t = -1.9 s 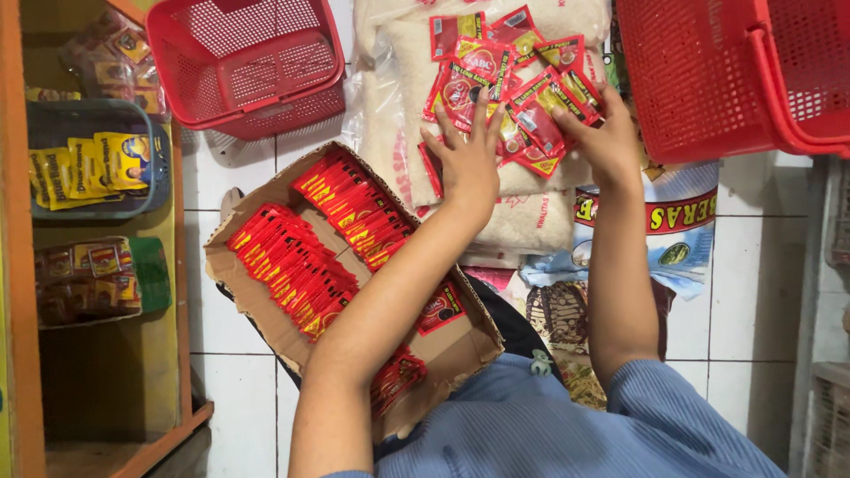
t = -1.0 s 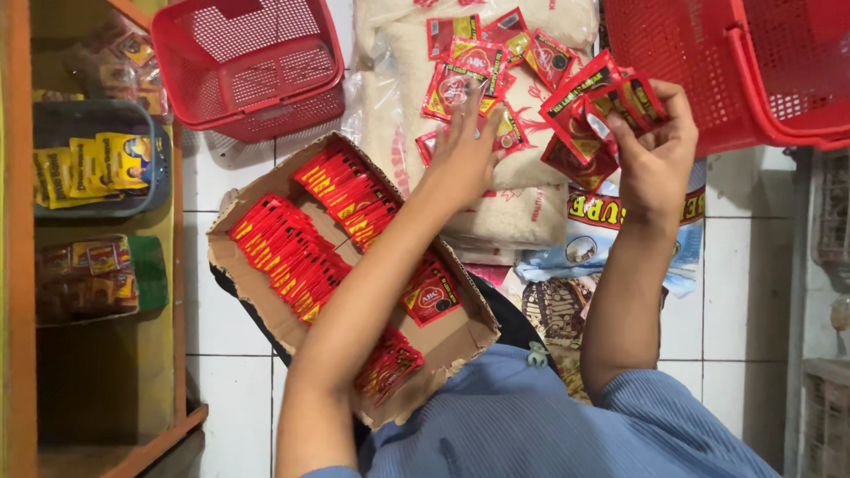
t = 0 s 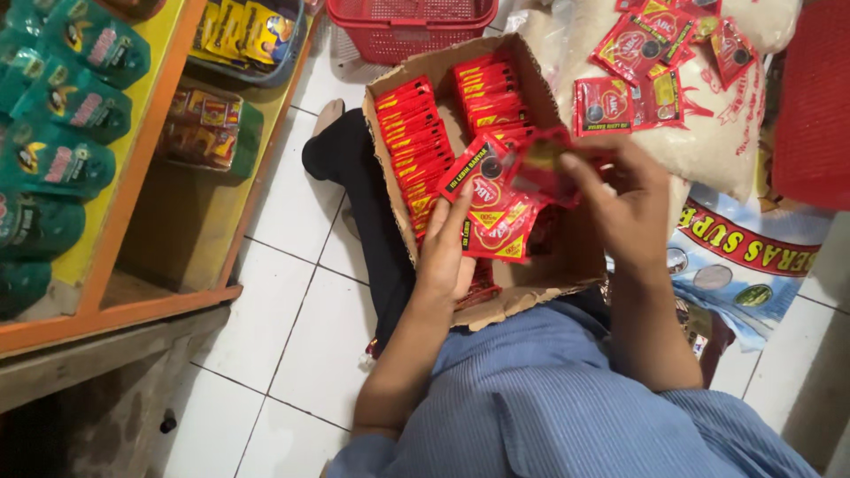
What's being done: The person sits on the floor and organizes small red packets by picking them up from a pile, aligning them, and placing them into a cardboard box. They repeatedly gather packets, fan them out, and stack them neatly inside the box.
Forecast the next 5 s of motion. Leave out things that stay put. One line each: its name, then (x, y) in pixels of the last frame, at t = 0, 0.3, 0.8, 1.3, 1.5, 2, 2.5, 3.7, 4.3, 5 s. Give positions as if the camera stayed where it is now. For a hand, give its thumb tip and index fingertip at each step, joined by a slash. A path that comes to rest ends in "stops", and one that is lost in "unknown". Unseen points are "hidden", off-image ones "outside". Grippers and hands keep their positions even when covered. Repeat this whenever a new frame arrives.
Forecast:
bunch of red ABC packets: (511, 190) (496, 196) (494, 190) (487, 185) (475, 189) (477, 183) (479, 182) (475, 191) (475, 192) (497, 203)
left hand: (462, 192)/(471, 169) (440, 183)/(482, 164) (448, 187)/(467, 165) (470, 195)/(453, 164) (467, 193)/(445, 162) (458, 198)/(445, 170) (447, 190)/(438, 164) (433, 196)/(435, 166) (436, 194)/(453, 173) (457, 194)/(478, 179)
right hand: (573, 160)/(579, 145) (533, 214)/(511, 195) (508, 202)/(530, 153) (575, 183)/(600, 146) (547, 209)/(561, 188) (513, 198)/(513, 179) (541, 192)/(548, 156) (515, 191)/(523, 169) (508, 199)/(525, 174) (526, 198)/(528, 166)

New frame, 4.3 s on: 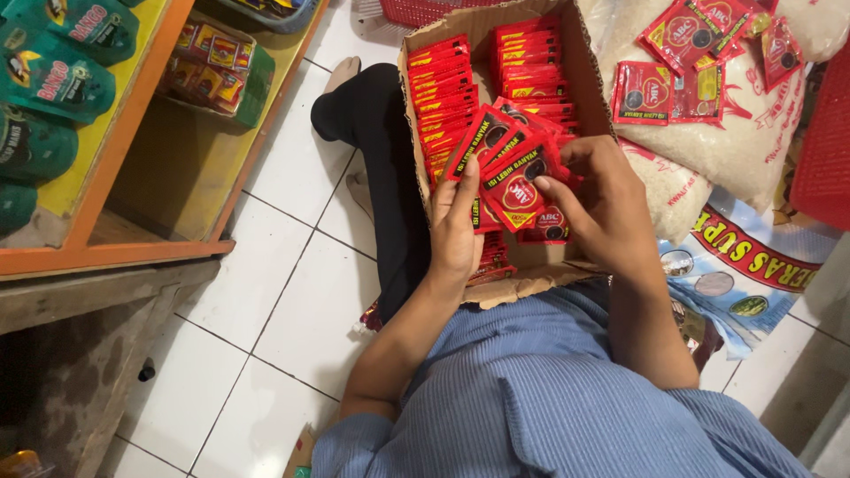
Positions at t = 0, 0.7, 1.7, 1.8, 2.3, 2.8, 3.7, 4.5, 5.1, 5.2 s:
bunch of red ABC packets: (506, 167) (526, 183) (545, 176) (552, 175) (554, 187) (537, 199) (562, 159) (552, 153) (519, 178) (519, 182)
left hand: (465, 165)/(485, 146) (486, 168)/(508, 156) (509, 178)/(496, 126) (515, 183)/(501, 128) (532, 190)/(536, 137) (529, 179)/(522, 132) (546, 205)/(532, 144) (475, 137)/(514, 106) (464, 143)/(513, 124) (464, 145)/(494, 128)
right hand: (541, 179)/(563, 155) (559, 181)/(567, 147) (619, 175)/(630, 133) (593, 176)/(599, 133) (590, 177)/(595, 133) (607, 228)/(600, 190) (585, 150)/(597, 128) (554, 185)/(597, 154) (536, 207)/(562, 165) (532, 206)/(569, 154)

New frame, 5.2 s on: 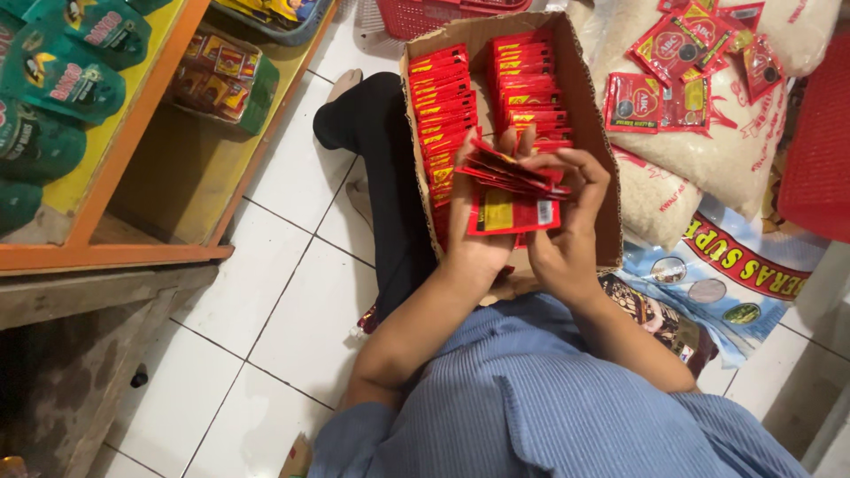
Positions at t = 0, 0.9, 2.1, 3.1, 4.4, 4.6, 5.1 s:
bunch of red ABC packets: (513, 186) (538, 170) (528, 181) (538, 178) (559, 187) (558, 196) (537, 239)
left hand: (459, 151)/(488, 134) (482, 153)/(525, 142) (469, 152)/(526, 147) (472, 155)/(522, 152) (522, 222)/(554, 170) (552, 222)/(549, 165) (511, 183)/(504, 144)
right hand: (525, 210)/(560, 158) (515, 200)/(574, 140) (501, 210)/(566, 136) (524, 197)/(548, 154) (564, 219)/(556, 155) (577, 221)/(563, 176) (558, 256)/(527, 232)

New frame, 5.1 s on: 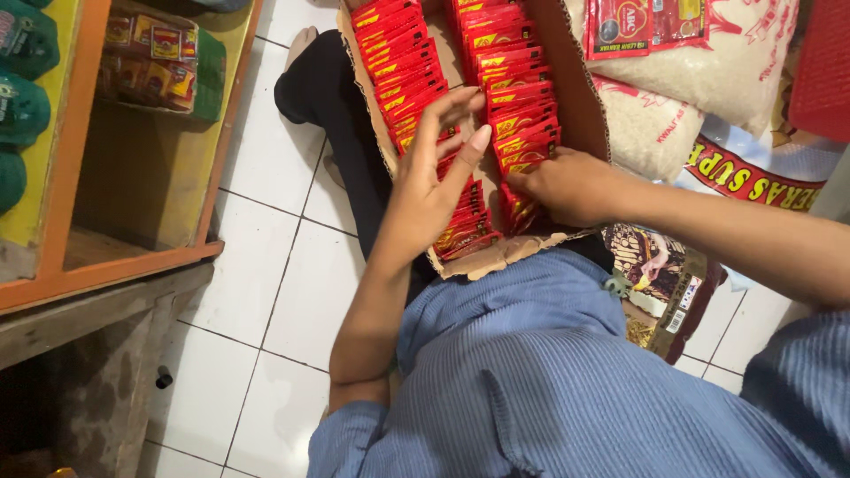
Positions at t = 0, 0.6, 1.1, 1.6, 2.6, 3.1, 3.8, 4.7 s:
bunch of red ABC packets: (529, 189) (525, 184) (523, 171) (518, 163) (523, 166) (526, 170) (527, 169) (530, 162)
left hand: (483, 137)/(471, 92) (491, 164)/(493, 151) (494, 149)/(504, 143) (478, 140)/(508, 130) (487, 149)/(503, 147) (484, 147)/(503, 144) (479, 143)/(499, 144) (498, 156)/(502, 154)
right hand: (553, 204)/(518, 183) (554, 195)/(532, 173) (543, 183)/(526, 158) (546, 166)/(528, 121) (535, 174)/(519, 153) (555, 167)/(537, 141) (552, 170)/(547, 152) (571, 164)/(549, 142)

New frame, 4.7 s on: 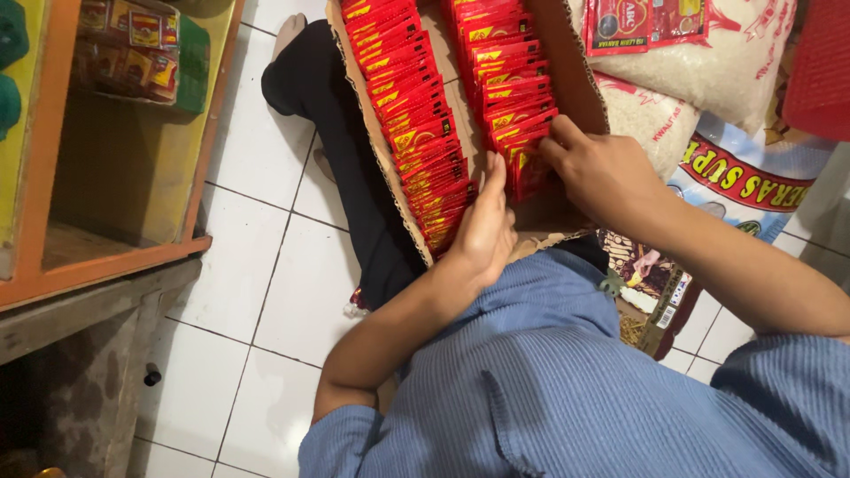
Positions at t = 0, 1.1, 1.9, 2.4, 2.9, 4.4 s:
bunch of red ABC packets: (527, 166) (527, 168) (530, 172) (526, 172) (526, 168) (544, 179)
left hand: (495, 160)/(498, 156) (494, 158)/(494, 150) (491, 158)/(493, 152) (495, 158)/(496, 149) (495, 161)/(494, 153) (480, 142)/(497, 125)
right hand: (569, 169)/(546, 146) (561, 173)/(550, 151) (563, 186)/(547, 160) (553, 175)/(542, 160) (555, 168)/(549, 147) (603, 120)/(598, 86)

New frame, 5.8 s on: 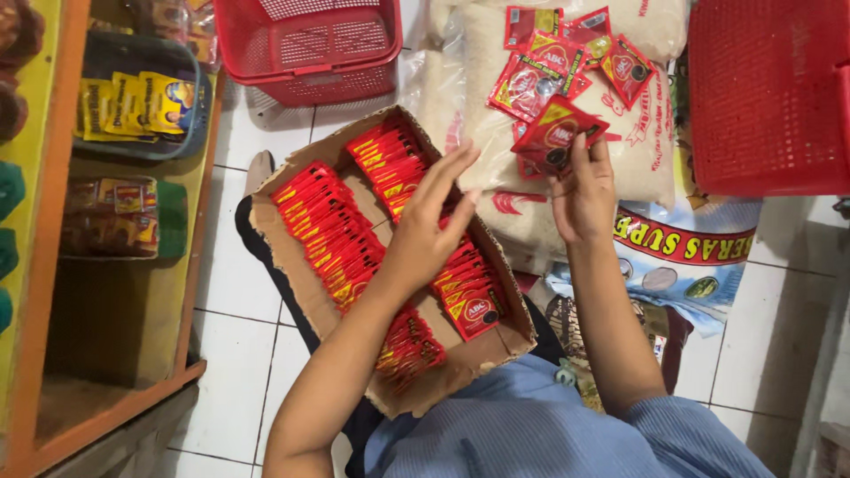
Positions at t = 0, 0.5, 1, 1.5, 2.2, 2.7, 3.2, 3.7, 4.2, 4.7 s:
red ABC packet: (558, 135) (481, 185) (478, 206) (452, 217) (451, 176) (458, 187) (466, 206) (464, 197) (461, 201) (457, 199)
red ABC packet: (531, 157) (531, 157) (531, 157) (531, 157) (542, 178) (539, 183) (466, 189) (463, 185) (459, 189) (455, 187)
red ABC packet: (523, 89) (523, 89) (523, 89) (523, 89) (523, 89) (523, 89) (523, 89) (509, 106) (511, 135) (506, 161)
left hand: (476, 195)/(475, 147) (458, 200)/(461, 176) (467, 211)/(472, 197) (448, 188)/(455, 183) (422, 154)/(443, 168) (423, 168)/(445, 158) (456, 202)/(465, 187) (442, 180)/(459, 171) (437, 175)/(455, 187) (434, 173)/(452, 182)
right hand: (583, 143)/(581, 124) (501, 197)/(508, 167) (522, 215)/(505, 237) (488, 211)/(484, 212) (569, 175)/(560, 168) (549, 194)/(565, 159) (467, 187)/(456, 153) (511, 121)/(525, 94) (515, 143)/(546, 106) (520, 189)/(513, 165)

